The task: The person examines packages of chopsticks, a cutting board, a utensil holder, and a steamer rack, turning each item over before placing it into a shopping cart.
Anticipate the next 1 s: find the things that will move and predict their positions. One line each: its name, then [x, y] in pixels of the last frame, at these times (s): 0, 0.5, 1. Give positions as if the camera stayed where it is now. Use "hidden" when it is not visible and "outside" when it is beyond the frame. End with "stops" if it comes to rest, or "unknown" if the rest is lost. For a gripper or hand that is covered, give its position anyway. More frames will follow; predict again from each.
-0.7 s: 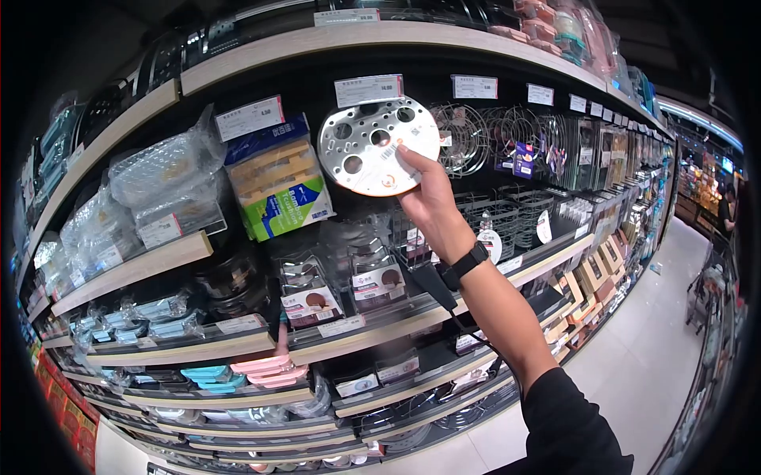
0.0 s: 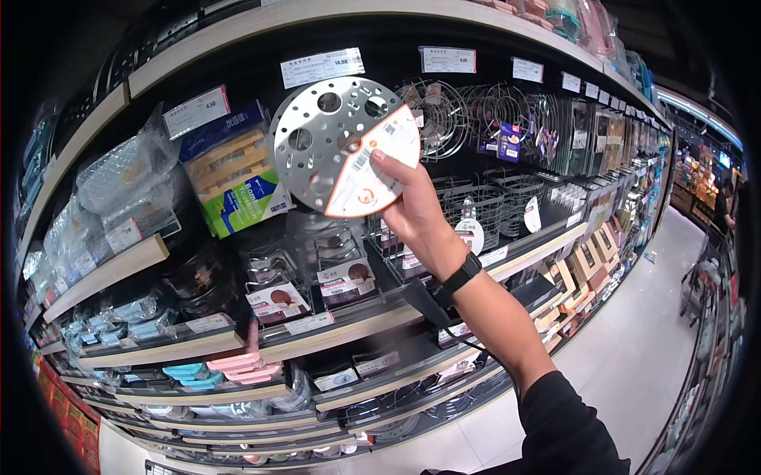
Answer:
round perforated steel steamer rack: hidden [335, 430] [379, 440]

